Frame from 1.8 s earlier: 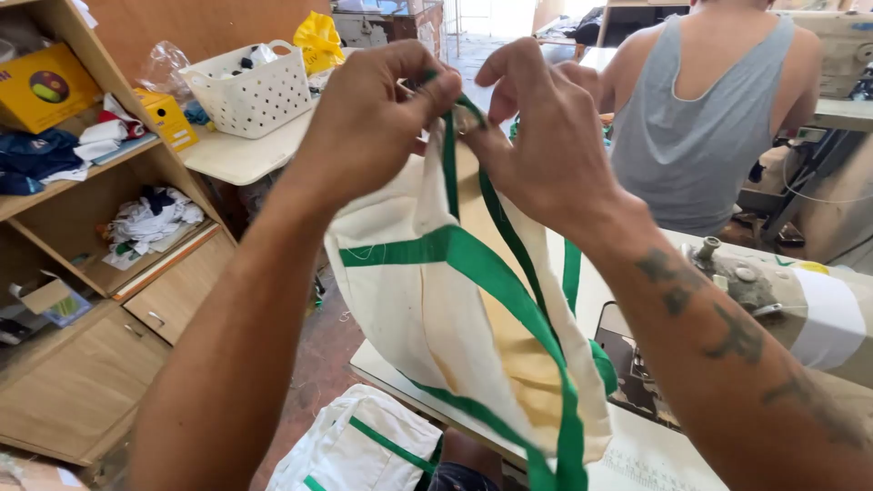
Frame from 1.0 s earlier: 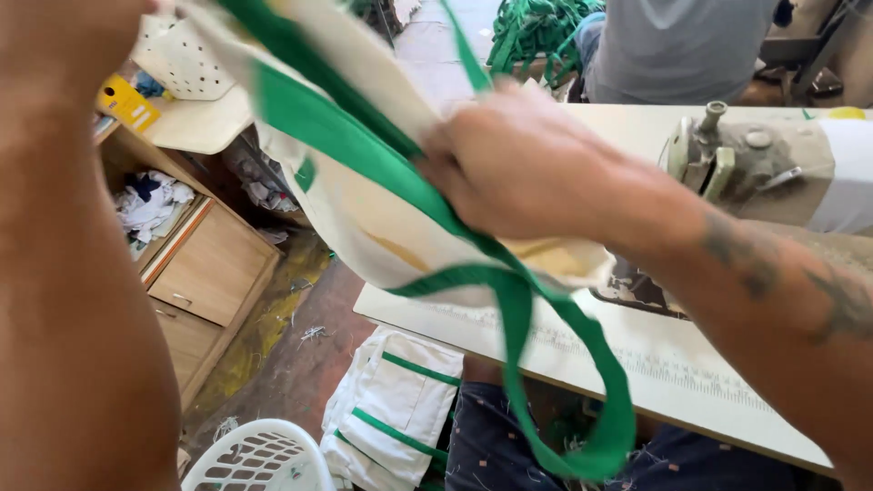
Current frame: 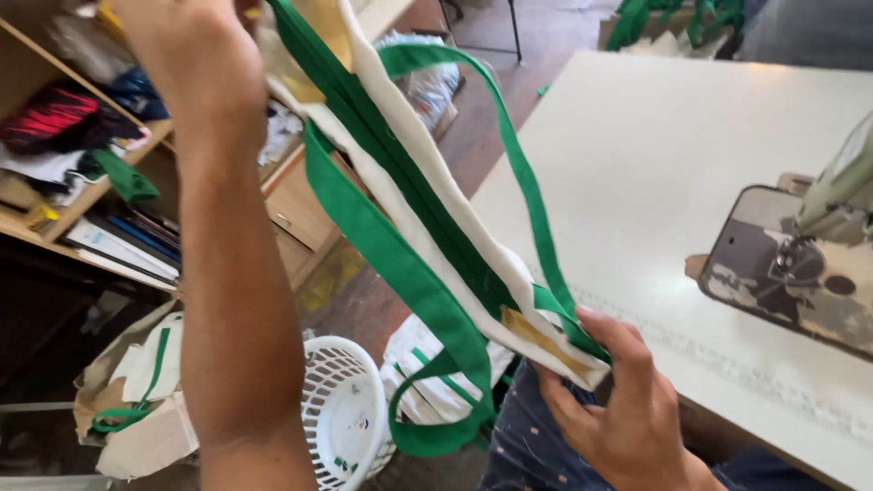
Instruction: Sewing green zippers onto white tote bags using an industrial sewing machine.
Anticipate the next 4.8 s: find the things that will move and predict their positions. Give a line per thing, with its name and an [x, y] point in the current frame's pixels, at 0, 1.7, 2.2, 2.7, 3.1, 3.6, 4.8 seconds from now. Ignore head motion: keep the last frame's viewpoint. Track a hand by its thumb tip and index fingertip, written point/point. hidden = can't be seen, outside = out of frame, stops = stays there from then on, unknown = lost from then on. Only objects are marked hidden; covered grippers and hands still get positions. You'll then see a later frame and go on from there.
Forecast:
white tote bag with green handles: [416, 211] hidden [588, 251] [563, 258] [535, 252] [325, 356] hidden
right hand: [542, 372]/[588, 314] [588, 454]/[566, 415] [618, 257]/[650, 188] [596, 273]/[594, 223] [569, 234]/[572, 184] [502, 231]/[512, 191] [663, 389]/[654, 369]

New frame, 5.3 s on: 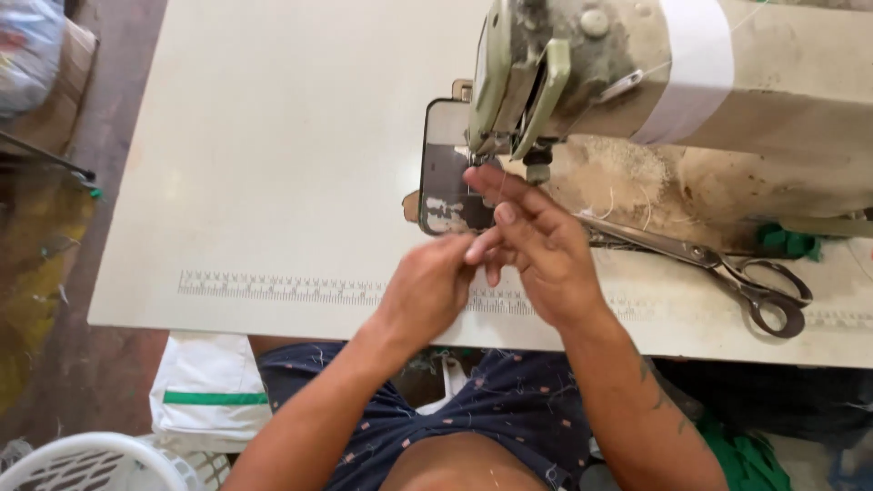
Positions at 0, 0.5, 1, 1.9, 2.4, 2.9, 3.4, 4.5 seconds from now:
large metal scissors: [709, 261] [709, 261] [709, 261] [705, 267] [615, 351] [699, 254] [673, 234] [673, 234]
left hand: [471, 248]/[472, 263] [484, 173]/[495, 206] [439, 185]/[426, 216] [451, 257]/[442, 271] [501, 282]/[481, 284] [465, 162]/[456, 162] [468, 166]/[463, 162] [461, 151]/[456, 153]
right hand: [502, 211]/[484, 171] [435, 339]/[418, 332] [499, 295]/[481, 280] [624, 241]/[654, 231] [531, 318]/[551, 340] [628, 224]/[632, 202] [497, 171]/[503, 183] [487, 172]/[491, 160]

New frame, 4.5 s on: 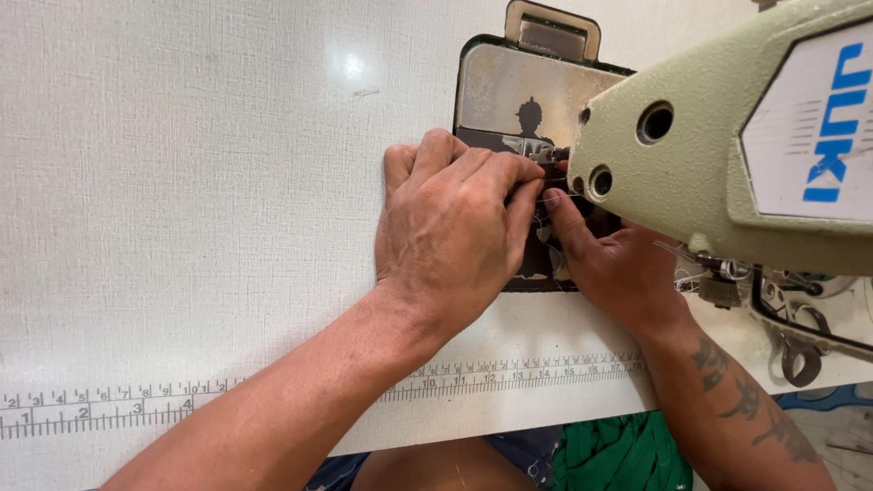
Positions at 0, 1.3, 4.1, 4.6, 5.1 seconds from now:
right hand: [552, 196]/[556, 171] [555, 209]/[539, 182] outside outside outside

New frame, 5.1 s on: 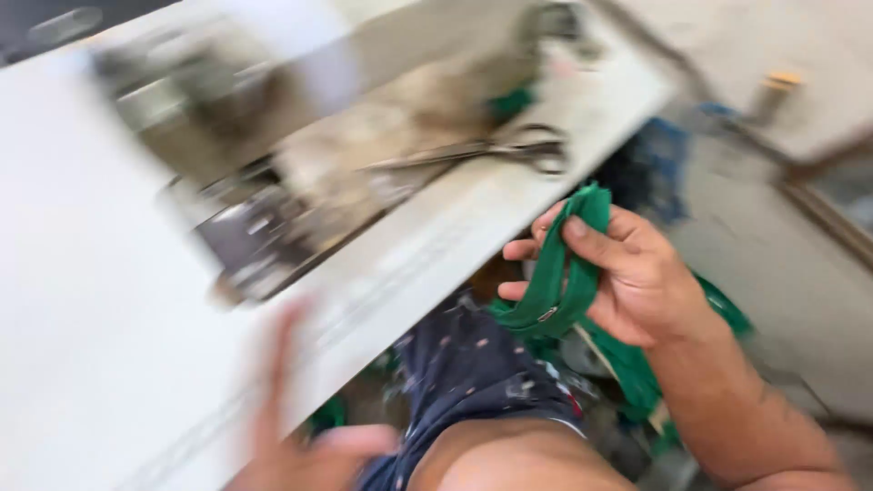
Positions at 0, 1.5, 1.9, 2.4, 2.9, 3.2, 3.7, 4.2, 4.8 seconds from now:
green zipper strip: [562, 273] [283, 339] [285, 339] [282, 336] [315, 270] [316, 324] [335, 303] [338, 301] [341, 299]
left hand: [449, 442]/[357, 294] [398, 327]/[359, 296] [399, 326]/[362, 296] [385, 288]/[365, 269] [329, 295]/[323, 268] [298, 272]/[285, 245] [304, 260]/[288, 252] [291, 243]/[273, 240] [293, 239]/[293, 236]
right hand: [573, 221]/[544, 228] [399, 266]/[403, 255] [397, 261]/[400, 241] [403, 271]/[396, 255] [342, 258]/[340, 257] [333, 215]/[306, 232] [323, 228]/[311, 207] [331, 276]/[305, 243] [331, 276]/[314, 244]

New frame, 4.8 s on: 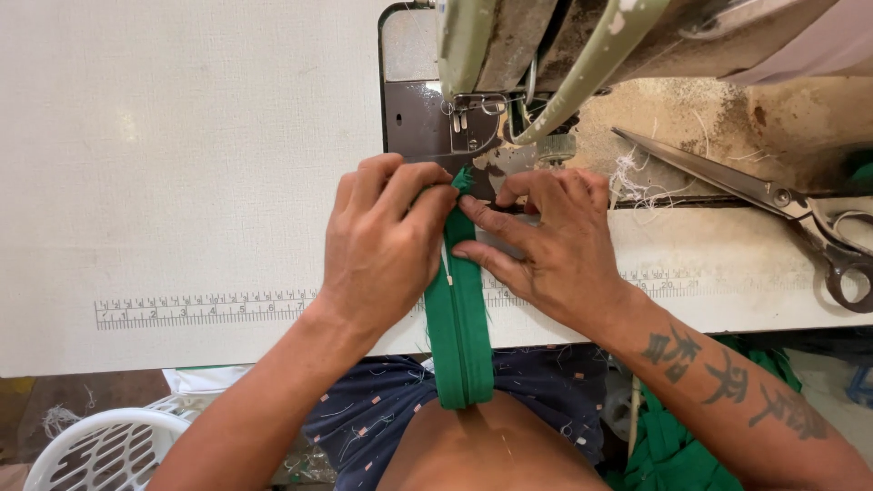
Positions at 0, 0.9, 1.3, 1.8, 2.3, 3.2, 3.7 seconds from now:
green zipper strip: [457, 293] [448, 295] [464, 268] [461, 267] [462, 263] [459, 260] [459, 272]
left hand: [447, 194]/[449, 191] [459, 231]/[449, 193] [459, 186]/[444, 159] [450, 183]/[427, 178] [440, 164]/[429, 161] [445, 184]/[421, 155] [443, 190]/[424, 158]
right hand: [458, 252]/[463, 208] [456, 261]/[463, 192] [473, 213]/[462, 144] [463, 204]/[463, 142] [467, 193]/[471, 133] [534, 102]/[541, 99] [823, 164]/[850, 171]

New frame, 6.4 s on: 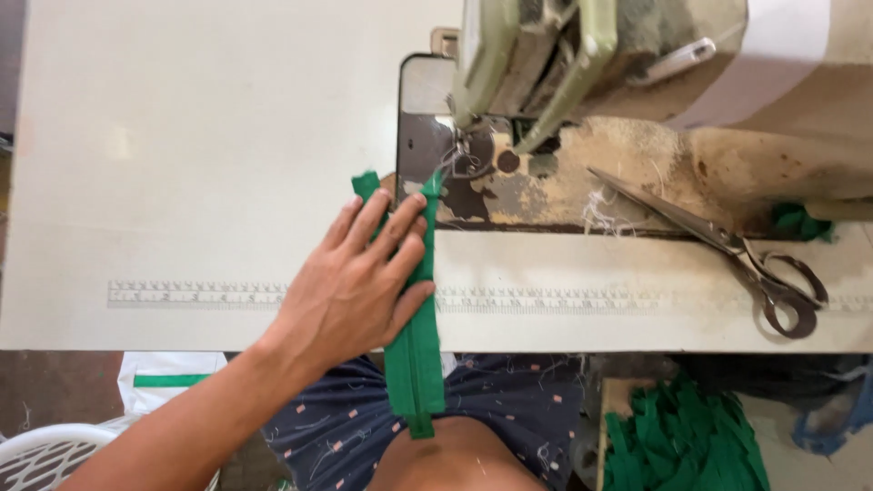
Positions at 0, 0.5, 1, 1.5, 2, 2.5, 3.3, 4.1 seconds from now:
large metal scissors: [726, 243] [726, 243] [645, 331] [571, 411] [525, 390] [639, 324] [652, 220] [652, 220]
green zipper strip: [413, 321] [396, 352] [436, 347] [442, 335] [441, 332] [354, 329] [290, 208] [418, 214]
left hand: [439, 283]/[424, 226] [413, 334]/[381, 275] [437, 336]/[398, 291] [443, 339]/[390, 293] [444, 341]/[393, 295] [315, 301]/[379, 253] [374, 287]/[395, 268] [390, 295]/[411, 282]

